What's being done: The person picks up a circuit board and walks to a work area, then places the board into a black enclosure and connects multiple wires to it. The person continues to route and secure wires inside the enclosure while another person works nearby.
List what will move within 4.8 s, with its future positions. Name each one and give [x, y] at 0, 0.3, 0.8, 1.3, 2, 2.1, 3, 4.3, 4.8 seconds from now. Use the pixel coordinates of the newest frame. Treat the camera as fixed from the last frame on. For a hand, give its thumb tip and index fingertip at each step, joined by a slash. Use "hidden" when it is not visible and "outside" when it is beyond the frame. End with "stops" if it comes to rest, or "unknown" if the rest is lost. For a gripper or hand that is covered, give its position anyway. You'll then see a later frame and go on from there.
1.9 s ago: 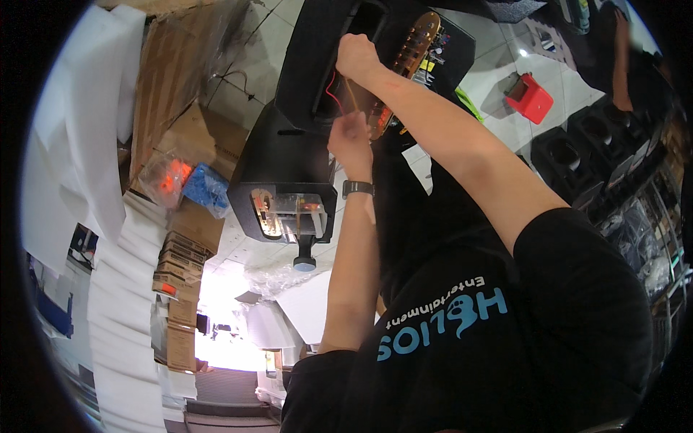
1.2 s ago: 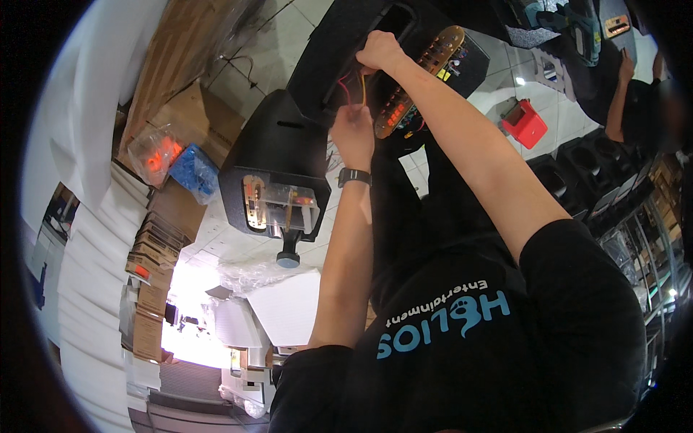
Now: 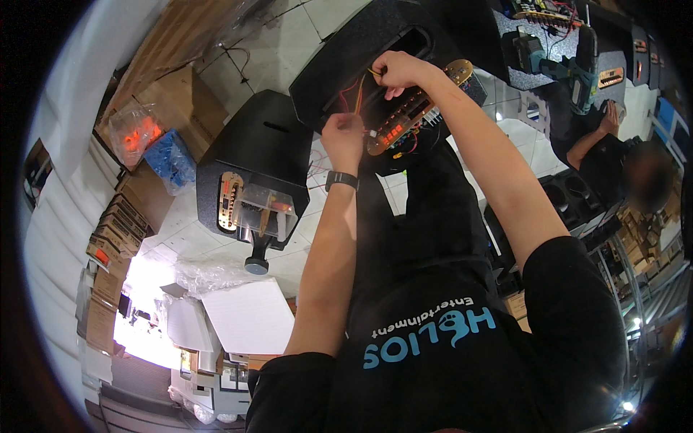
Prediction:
circuit board with gold faceplate: [420, 111] [420, 111] [420, 111] [420, 111] [419, 110] [418, 110] [382, 120] [420, 123] [409, 126]
thin black wire: hidden hidden hidden hidden hidden hidden [407, 112] [419, 97] hidden
left hand: [356, 115]/[353, 117] [355, 114]/[352, 115] [343, 118]/[342, 109] [346, 105]/[345, 111] [342, 105]/[334, 107] [341, 107]/[336, 108] [331, 116]/[340, 115] [351, 107]/[353, 114] [350, 101]/[362, 108]
right hand: [373, 85]/[385, 87] [368, 80]/[382, 76] [369, 131]/[366, 121] [323, 160]/[327, 125] [465, 63]/[470, 73] [455, 58]/[461, 67] [324, 133]/[322, 125] [438, 145]/[427, 140] [425, 145]/[423, 144]

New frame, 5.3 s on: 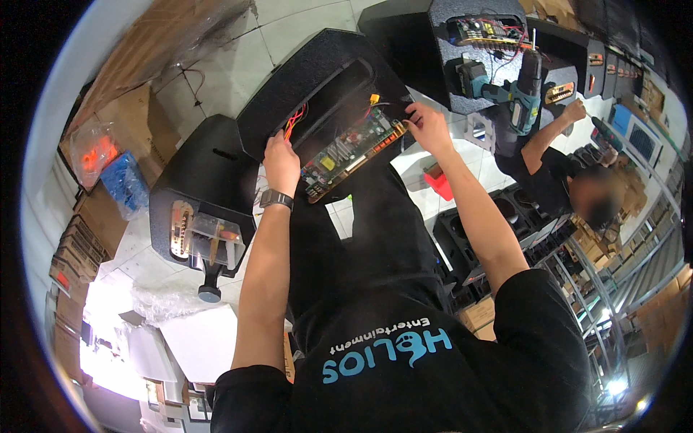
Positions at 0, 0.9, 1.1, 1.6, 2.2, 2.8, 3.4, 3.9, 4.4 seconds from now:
red and yellow wire bundle: [293, 120] [289, 122] [277, 122] [279, 118] [279, 118] [280, 120] stops
thin black wire: hidden [331, 130] [328, 121] [337, 99] [326, 95] [319, 97] [340, 82] stops
left hand: [286, 138]/[283, 131] [283, 137]/[277, 132] [274, 136]/[269, 132] [273, 132]/[270, 128] [275, 128]/[272, 121] [280, 126]/[275, 123] [282, 126]/[274, 128] [281, 126]/[275, 132] [282, 126]/[276, 133]
right hand: [409, 121]/[409, 112] [337, 97]/[332, 96] [335, 94]/[322, 92] [325, 101]/[332, 89] [302, 111]/[327, 92] [298, 122]/[320, 94] [331, 84]/[333, 75] [310, 101]/[321, 91] [328, 80]/[330, 71]

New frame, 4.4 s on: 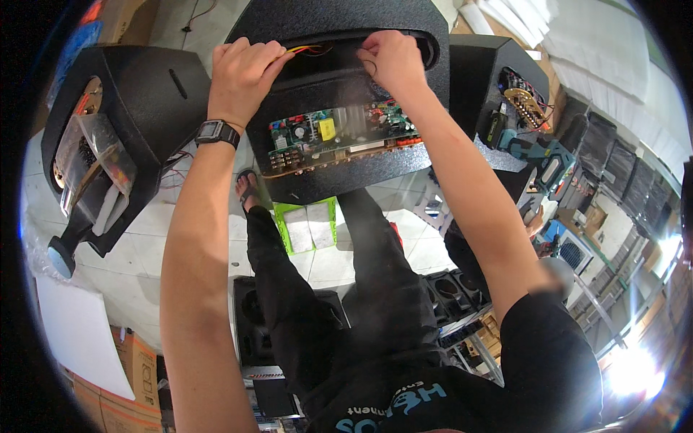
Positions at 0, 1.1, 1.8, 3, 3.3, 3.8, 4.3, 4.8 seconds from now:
red and yellow wire bundle: [301, 49] [300, 50] [303, 52] [316, 50] [328, 56] [323, 58] [323, 55] [310, 55]
thin black wire: [370, 67] [367, 89] [356, 67] [362, 75] [361, 71] [363, 57] [355, 63] [320, 78]
left hand: [290, 56]/[278, 59] [287, 59]/[275, 62] [286, 59]/[276, 60] [295, 63]/[302, 57] [349, 71]/[331, 59] [328, 70]/[318, 63] [320, 75]/[316, 67] [316, 67]/[308, 63]
right hand: [363, 53]/[370, 46] [383, 89]/[390, 84] [362, 54]/[357, 45] [400, 78]/[404, 63] [396, 66]/[394, 59] [408, 47]/[403, 36] [409, 36]/[408, 27] [352, 59]/[333, 43]

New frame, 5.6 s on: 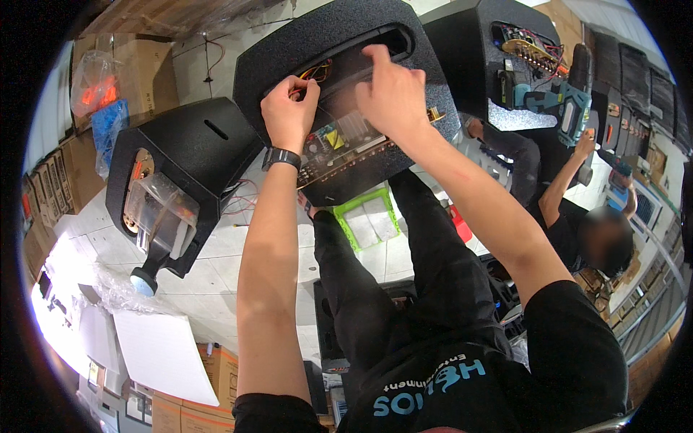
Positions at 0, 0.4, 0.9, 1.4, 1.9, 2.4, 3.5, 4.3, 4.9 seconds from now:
red and yellow wire bundle: [311, 76] [317, 71] [299, 83] [297, 82] [302, 86] [294, 87] [283, 40] [287, 30] [281, 56]
thin black wire: [325, 93] [333, 86] [322, 90] [314, 104] [320, 93] [328, 82] stops
left hand: [313, 80]/[305, 87] [326, 81]/[316, 84] [295, 92]/[288, 89] [290, 96]/[285, 92] [291, 106]/[289, 100] [277, 104]/[271, 101] [463, 362]/[482, 357] unknown
right hand: [365, 84]/[369, 66] [361, 75]/[346, 61] [344, 71]/[340, 66] [326, 84]/[333, 79] [423, 107]/[417, 93] [347, 64]/[328, 52] [293, 46]/[287, 34] [293, 37]/[288, 24] [283, 65]/[277, 54]

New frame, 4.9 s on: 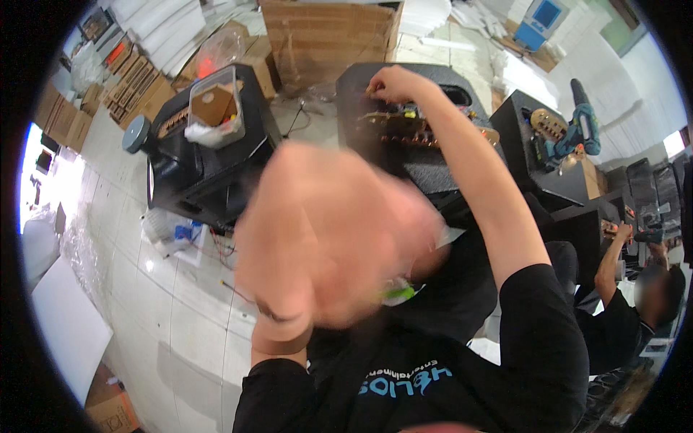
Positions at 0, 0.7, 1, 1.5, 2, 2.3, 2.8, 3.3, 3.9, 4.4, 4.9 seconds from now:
left hand: [380, 227]/[376, 197] [363, 120]/[362, 101] [345, 103]/[346, 95] [337, 113]/[337, 102] [342, 115]/[342, 103] [343, 116]/[342, 104] [341, 117]/[340, 106] [342, 115]/[339, 103] [329, 100]/[330, 97] [327, 96]/[327, 93] [340, 94]/[342, 87]
right hand: [371, 97]/[368, 92] [377, 94]/[381, 94] [379, 100]/[372, 96] [379, 100]/[371, 94] [390, 73]/[389, 67] [384, 95]/[387, 88] [402, 84]/[400, 79] [517, 250]/[530, 237] [511, 135]/[507, 122] [474, 113]/[473, 112] [475, 103]/[479, 106]

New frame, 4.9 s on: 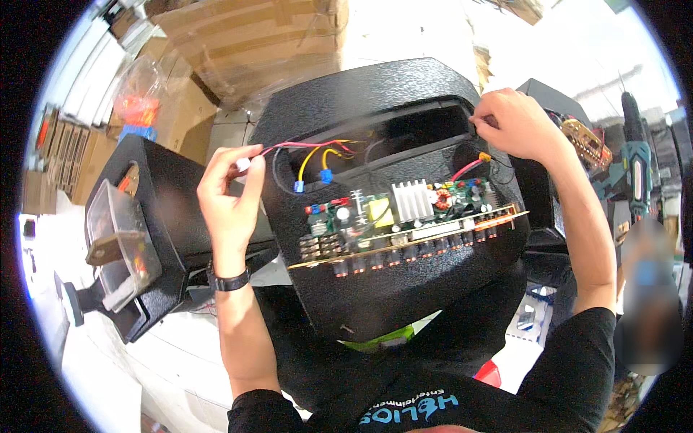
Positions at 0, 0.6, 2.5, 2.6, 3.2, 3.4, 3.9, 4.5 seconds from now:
red and yellow wire bundle: [312, 152] [301, 155] [290, 157] [289, 157] [290, 148] stops
left hand: [258, 161]/[257, 150] [260, 162]/[259, 153] [267, 156]/[265, 148] [267, 156]/[265, 149] [267, 151]/[265, 145] [266, 150]/[264, 144] [270, 146]/[267, 139] [268, 145]/[266, 139]
right hand: [475, 122]/[479, 122] [338, 178]/[342, 173] [303, 183]/[301, 163] [303, 183]/[301, 164] [306, 184]/[312, 164] [302, 187]/[307, 164] [302, 174]/[307, 162] [298, 166]/[307, 156]

